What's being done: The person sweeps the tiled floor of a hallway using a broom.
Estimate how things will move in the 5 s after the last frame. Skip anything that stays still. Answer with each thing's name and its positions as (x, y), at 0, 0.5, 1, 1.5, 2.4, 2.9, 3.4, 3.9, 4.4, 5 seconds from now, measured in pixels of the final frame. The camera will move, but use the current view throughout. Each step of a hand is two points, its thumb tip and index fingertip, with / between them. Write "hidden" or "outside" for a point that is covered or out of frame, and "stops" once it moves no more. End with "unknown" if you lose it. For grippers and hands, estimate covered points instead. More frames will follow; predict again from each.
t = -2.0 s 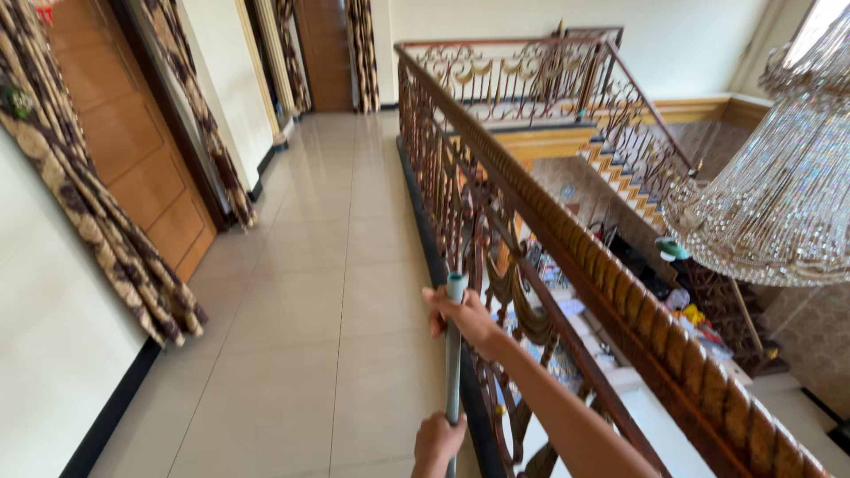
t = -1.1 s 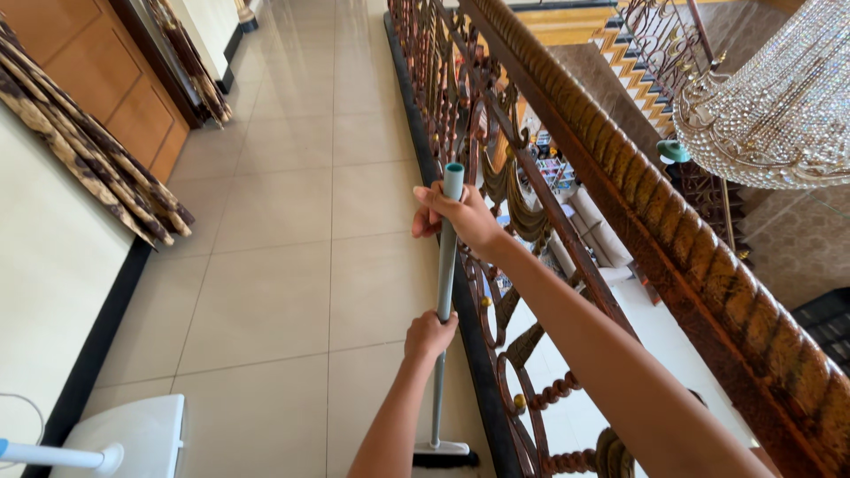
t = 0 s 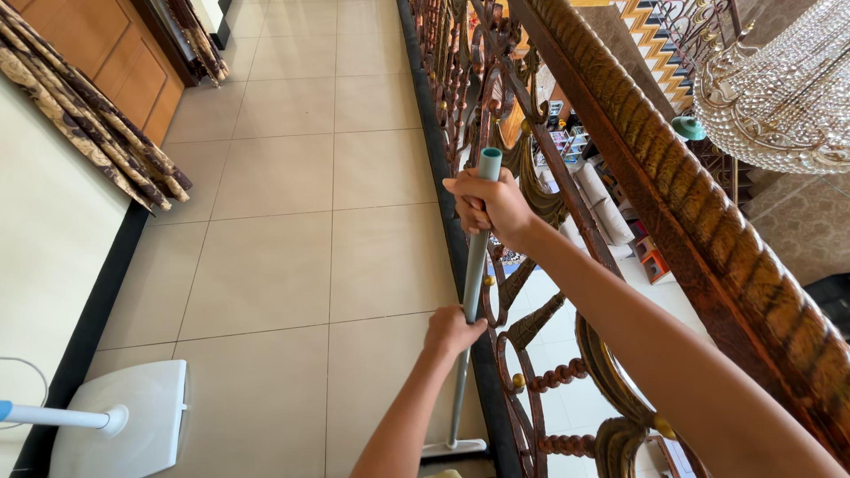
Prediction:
grey-handled broom with black bristles: (470, 308) (462, 267) (425, 272) (373, 289) (295, 307) (245, 249) (209, 409) (220, 231) (155, 317) (65, 445)
left hand: (484, 322)/(471, 325) (472, 271)/(462, 274) (437, 302)/(424, 302) (387, 302)/(386, 298) (328, 334)/(317, 314) (297, 261)/(282, 252) (250, 431)/(237, 420) (259, 244)/(250, 241) (187, 344)/(172, 347) (144, 427)/(135, 420)
right hand: (450, 183)/(484, 202) (457, 229)/(482, 240) (430, 136)/(448, 162) (330, 227)/(360, 243) (222, 213)/(254, 235) (88, 142)/(163, 174) (158, 319)/(185, 327) (147, 121)/(149, 124) (124, 181)/(154, 184) (123, 349)/(129, 357)

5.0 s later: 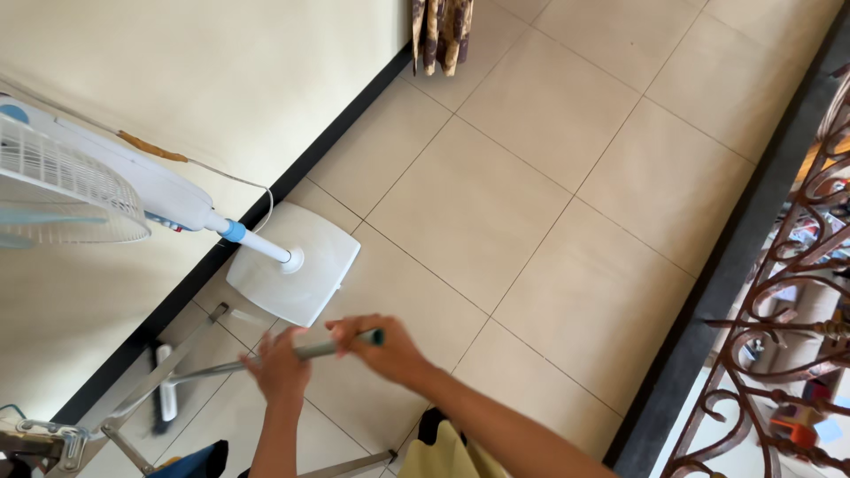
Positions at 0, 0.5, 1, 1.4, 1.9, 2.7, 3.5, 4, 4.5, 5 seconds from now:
grey-handled broom with black bristles: (246, 365) (415, 314) (522, 298) (324, 368) (261, 457) (464, 248) (204, 352) (279, 370) (376, 452) outside
left hand: (303, 349)/(300, 333) (471, 290)/(471, 259) (651, 262)/(626, 239) (395, 307)/(383, 303) (272, 471)/(266, 444) (560, 198)/(536, 148) (256, 336)/(241, 307) (355, 367)/(361, 338) (478, 431)/(495, 378) outside/(430, 467)
right hand: (341, 338)/(340, 348) (531, 228)/(523, 244) (587, 221)/(624, 262) (441, 220)/(461, 245) (271, 402)/(288, 412) (447, 214)/(442, 221) (286, 338)/(286, 339) (399, 358)/(415, 392) (631, 432)/(625, 465) outside

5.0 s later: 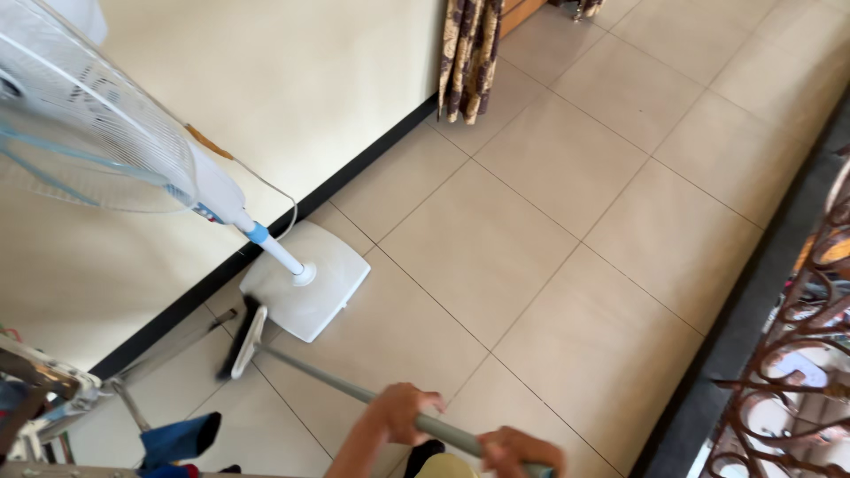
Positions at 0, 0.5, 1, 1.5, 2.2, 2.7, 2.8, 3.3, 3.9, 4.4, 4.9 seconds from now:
grey-handled broom with black bristles: (372, 398) (581, 384) outside (629, 450) outside outside outside (545, 381) (583, 354) outside (615, 392)
left hand: (424, 427)/(438, 407) (680, 418)/(691, 372) (594, 473)/(597, 423) (771, 423)/(752, 405) outside outside outside (547, 365)/(524, 336) (584, 349)/(567, 316) outside/(432, 474) (607, 383)/(606, 372)
right hand: (494, 435)/(502, 456) outside outside (582, 432)/(589, 432) (532, 458)/(539, 468) outside outside (592, 278)/(590, 296) (681, 261)/(673, 263) outside (676, 318)/(701, 341)

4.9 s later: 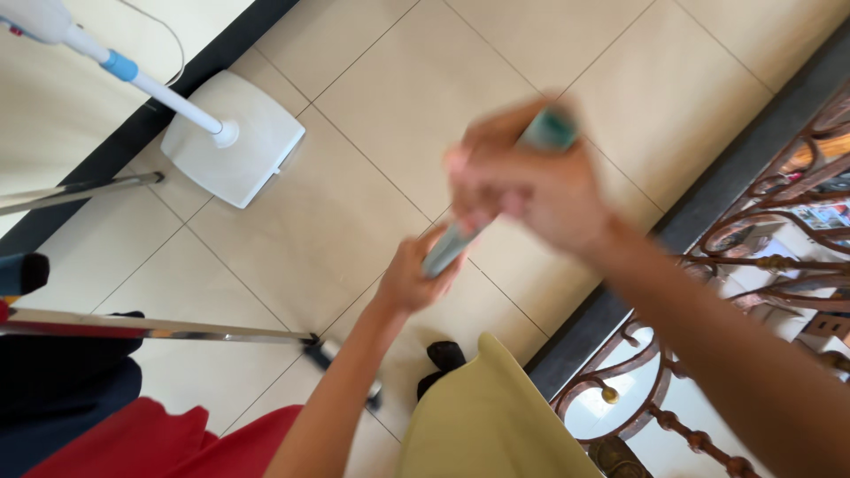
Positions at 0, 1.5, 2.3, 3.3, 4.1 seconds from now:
grey-handled broom with black bristles: (436, 263) (449, 199) (613, 467) (529, 423) (603, 426)
left hand: (464, 255)/(469, 243) (492, 172)/(482, 129) outside (533, 381)/(543, 343) (568, 362)/(584, 326)
right hand: (467, 160)/(502, 196) (560, 144)/(650, 187) outside (739, 456)/outside outside

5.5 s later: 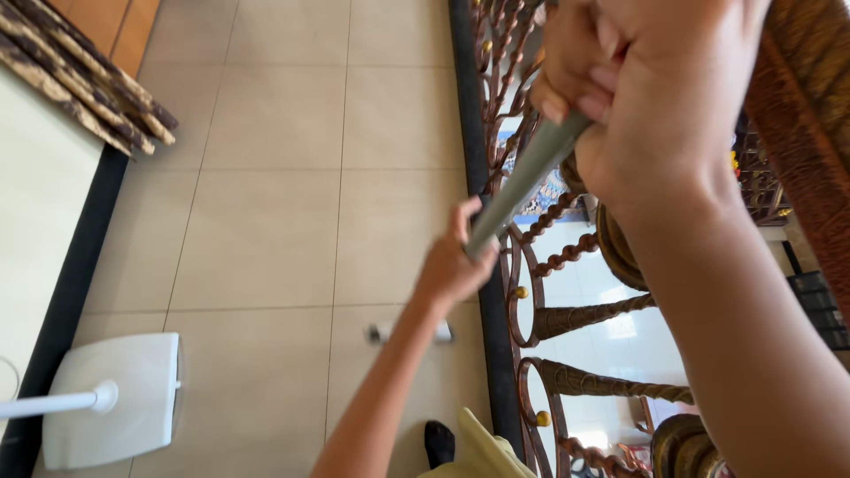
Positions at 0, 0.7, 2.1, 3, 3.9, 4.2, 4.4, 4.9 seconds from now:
grey-handled broom with black bristles: (477, 244) (492, 233) (292, 354) (199, 313) (51, 238) (87, 328) (74, 299) outside
left hand: (489, 242)/(471, 202) (504, 224)/(495, 196) (332, 341)/(326, 313) (275, 304)/(248, 263) (176, 229)/(155, 202) (176, 338)/(141, 315) (160, 312)/(140, 288) (97, 141)/(81, 110)
right hand: (583, 45)/(608, 80) (564, 206)/(569, 235) (288, 216)/(302, 228) (15, 102)/(78, 126) outside outside outside outside

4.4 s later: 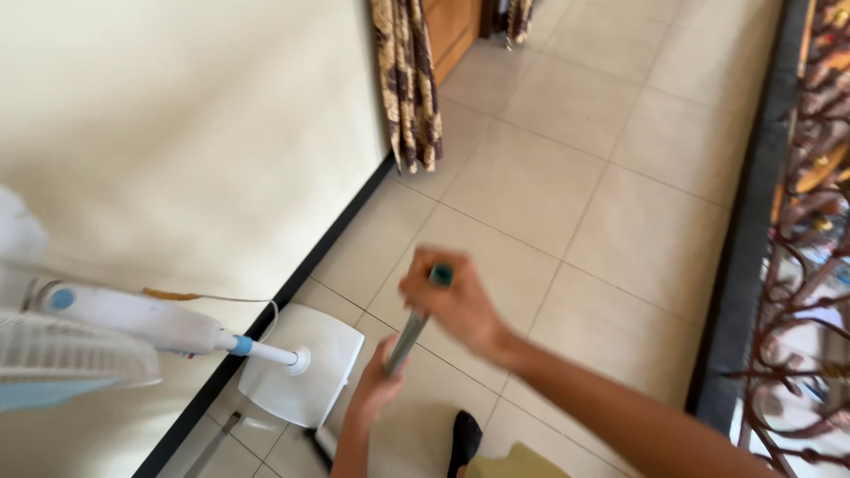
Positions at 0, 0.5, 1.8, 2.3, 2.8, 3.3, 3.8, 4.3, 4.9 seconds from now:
grey-handled broom with black bristles: (393, 366) (435, 222) (364, 161) (363, 134) (363, 129) (405, 114) (452, 188) (504, 165) (554, 219)
left hand: (404, 371)/(395, 338) (453, 228)/(451, 197) (380, 212)/(393, 203) (413, 161)/(421, 158) (402, 174)/(407, 164) (454, 154)/(463, 139) (484, 232)/(497, 210) (522, 197)/(530, 187) (557, 259)/(577, 256)
right hand: (404, 285)/(422, 298) (415, 168)/(440, 177) (410, 72)/(412, 85) (327, 57)/(337, 59) outside (348, 56)/(362, 69) (484, 39)/(485, 56) (510, 101)/(515, 112) (602, 93)/(608, 114)

